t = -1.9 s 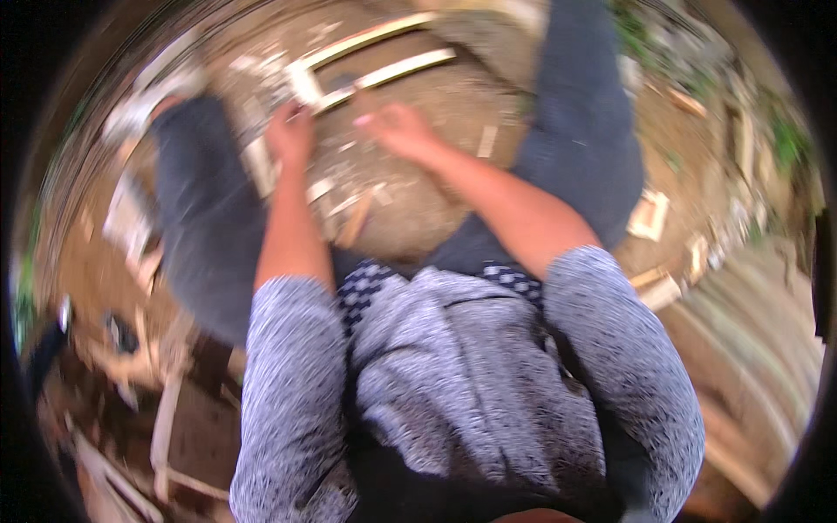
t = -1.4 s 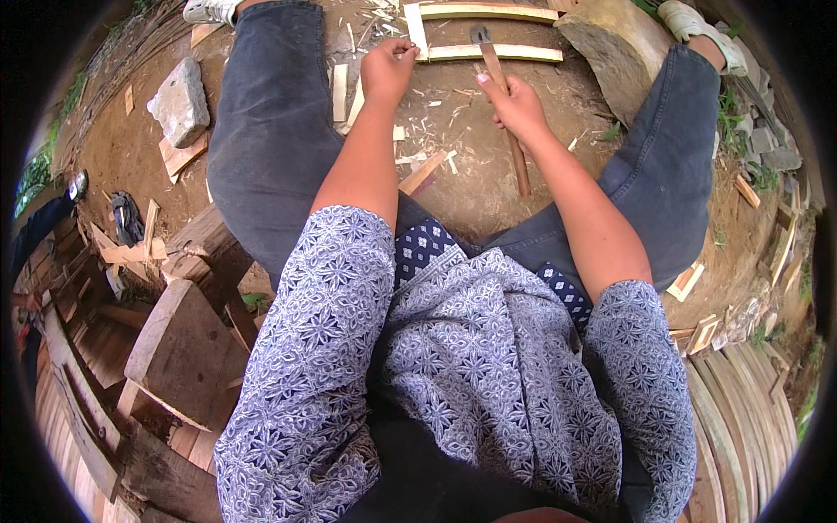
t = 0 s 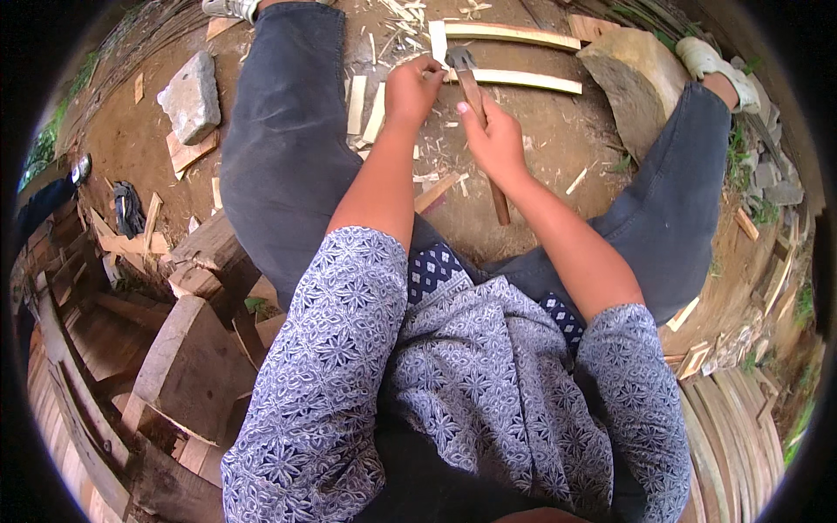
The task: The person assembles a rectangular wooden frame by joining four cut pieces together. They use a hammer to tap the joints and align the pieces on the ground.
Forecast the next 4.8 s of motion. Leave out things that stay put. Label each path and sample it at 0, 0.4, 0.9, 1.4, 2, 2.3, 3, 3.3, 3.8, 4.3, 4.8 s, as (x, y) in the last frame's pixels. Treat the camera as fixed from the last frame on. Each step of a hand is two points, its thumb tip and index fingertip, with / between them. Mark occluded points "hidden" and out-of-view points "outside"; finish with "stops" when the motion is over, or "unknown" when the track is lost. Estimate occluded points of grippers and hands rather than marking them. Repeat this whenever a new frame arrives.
claw hammer with wooden handle: (476, 107) (479, 99) (491, 110) (487, 118) (485, 100) (482, 115) (494, 99) (490, 95) (502, 96) (486, 115) (495, 109)
left hand: (443, 72)/(438, 66) (443, 77)/(438, 72) (448, 83)/(425, 61) (451, 87)/(442, 74) (448, 85)/(442, 75) (451, 87)/(445, 75) (451, 87)/(448, 73) (447, 88)/(445, 76) stops
right hand: (463, 106)/(467, 96) (463, 111)/(467, 100) (476, 113)/(476, 105) (473, 116)/(474, 113) (469, 107)/(469, 97) (466, 111)/(471, 110) (474, 104)/(476, 101) (468, 105)/(473, 98) (479, 108)/(482, 109) (473, 119)/(478, 114) (480, 112)/(482, 113)

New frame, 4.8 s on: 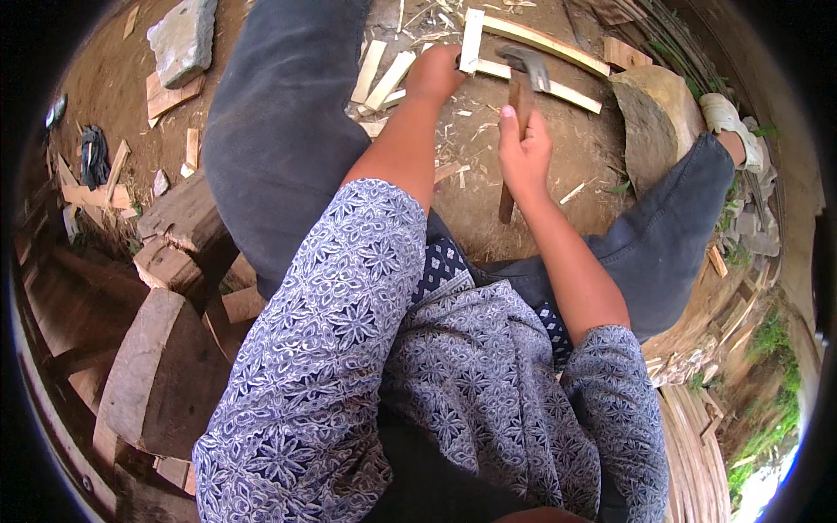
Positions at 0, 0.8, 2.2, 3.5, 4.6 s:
claw hammer with wooden handle: (521, 111) (535, 119) (513, 22) (542, 79) (528, 80)
pale U-shaped wooden frame: (526, 60) (531, 60) (482, 27) (489, 10) (487, 10)
left hand: (462, 75)/(462, 60) (484, 25)/(482, 2) (460, 59)/(432, 52) (504, 52)/(474, 18) (505, 63)/(505, 47)
right hand: (505, 111)/(505, 111) (519, 93)/(528, 112) (495, 31)/(512, 22) (521, 65)/(536, 69) (513, 60)/(526, 61)

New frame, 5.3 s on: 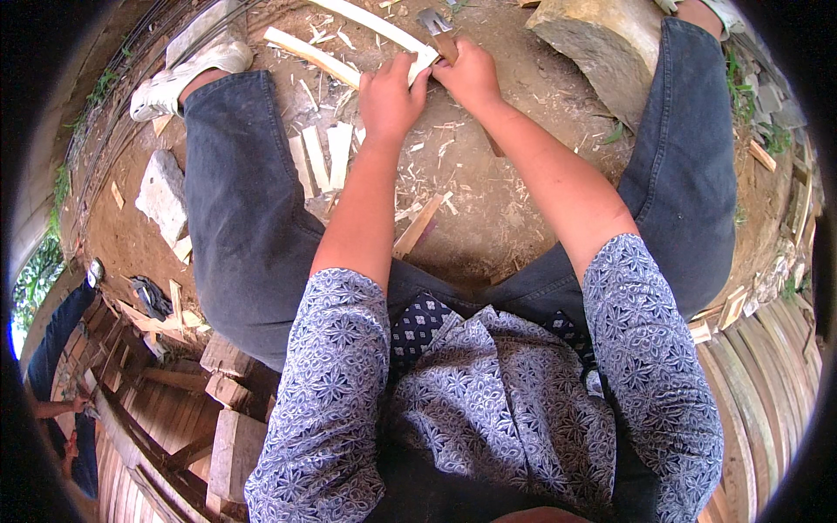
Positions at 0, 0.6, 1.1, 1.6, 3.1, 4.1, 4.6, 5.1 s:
claw hammer with wooden handle: (460, 72) (459, 73) (494, 104) (495, 114) (467, 89) stops
pale U-shaped wooden frame: (364, 46) (364, 46) (365, 48) (379, 53) (367, 60) stops
left hand: (426, 71)/(414, 62) (427, 73)/(414, 61) (430, 72)/(415, 62) (424, 67)/(415, 55) (406, 63)/(409, 38) (424, 81)/(412, 63) stops
right hand: (433, 64)/(448, 56) (432, 65)/(447, 56) (459, 83)/(476, 86) (464, 92)/(477, 96) (431, 68)/(452, 54) stops

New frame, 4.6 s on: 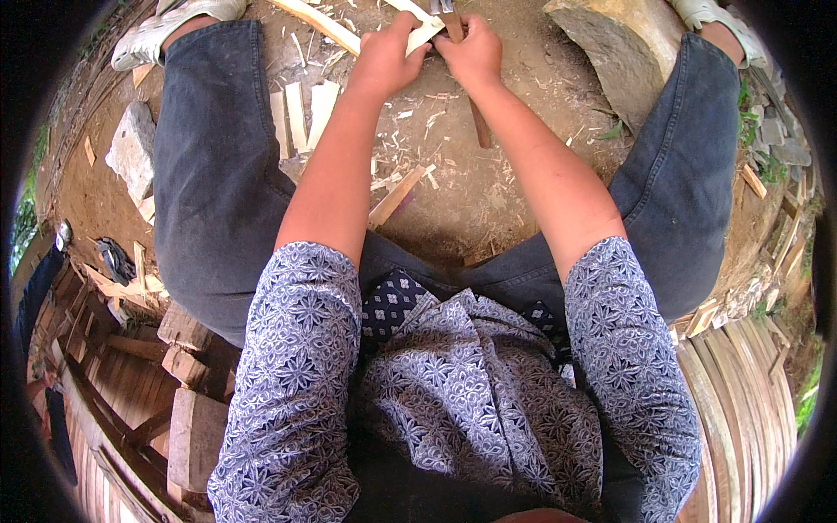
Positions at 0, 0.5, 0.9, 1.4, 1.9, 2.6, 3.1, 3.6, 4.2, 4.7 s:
claw hammer with wooden handle: (464, 63) (465, 63) (466, 63) (466, 63) (464, 64) (483, 63) stops
pale U-shaped wooden frame: (371, 20) (373, 20) (374, 20) (374, 20) (371, 21) (425, 33) (417, 34) (385, 23) (374, 24) (376, 24)

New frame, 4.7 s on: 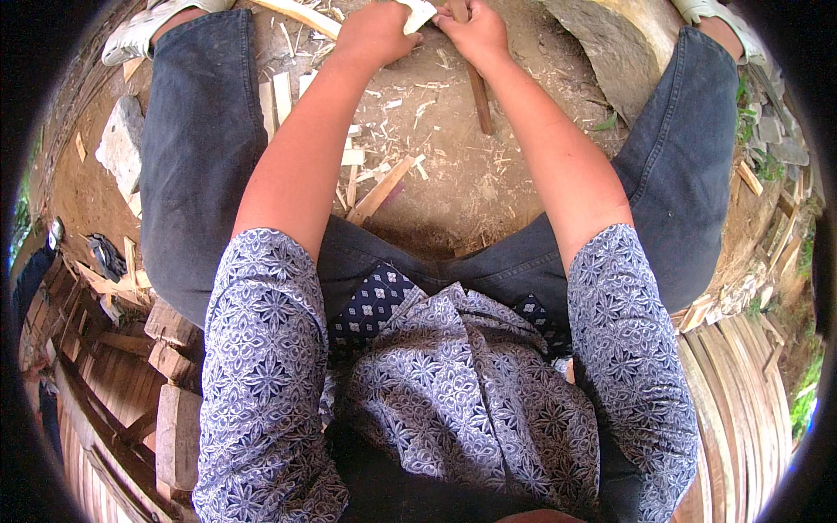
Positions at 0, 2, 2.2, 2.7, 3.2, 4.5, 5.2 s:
claw hammer with wooden handle: (472, 52) (485, 52) (477, 63) (468, 45) (471, 29) (453, 51) (440, 61)
pale U-shaped wooden frame: (366, 13) (370, 7) (380, 4) (368, 6) (372, 5) (354, 2) (363, 1)
left hand: (413, 39)/(402, 26) (422, 33)/(407, 29) (431, 32)/(417, 27) (430, 33)/(417, 29) (428, 32)/(414, 27) (421, 39)/(401, 27) (418, 41)/(401, 28)
right hand: (436, 18)/(452, 18) (453, 29)/(472, 33) (445, 37)/(464, 37) (438, 31)/(461, 24) (428, 26)/(451, 14) (430, 39)/(432, 15) (418, 66)/(424, 41)

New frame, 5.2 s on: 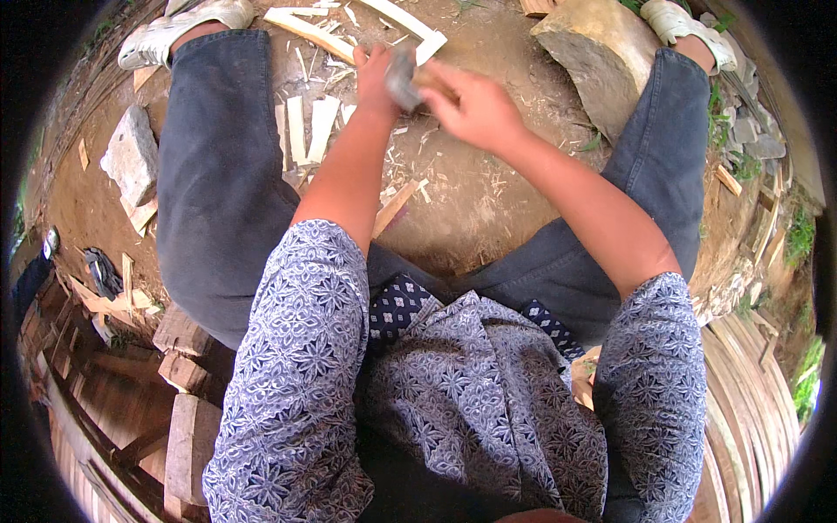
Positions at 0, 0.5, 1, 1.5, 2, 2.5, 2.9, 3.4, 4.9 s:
claw hammer with wooden handle: (445, 92) (471, 75) (473, 81) (488, 80) (453, 99) (453, 108) (467, 141) (451, 137) (459, 104)
pale U-shaped wooden frame: (369, 33) (365, 32) (381, 34) (370, 36) (353, 43) (353, 48) (340, 62) (363, 67) (362, 67)
left hand: (419, 72)/(403, 60) (429, 68)/(410, 56) (434, 59)/(413, 54) (431, 67)/(413, 62) (396, 82)/(381, 78) (402, 97)/(371, 93) (404, 103)/(367, 104) (407, 102)/(375, 99) (405, 107)/(375, 101)
right hand: (425, 96)/(430, 73) (443, 83)/(448, 59) (446, 59)/(454, 61) (474, 51)/(472, 65) (425, 49)/(425, 51) (427, 65)/(433, 66) (440, 112)/(448, 108) (426, 119)/(438, 109) (424, 111)/(439, 92)

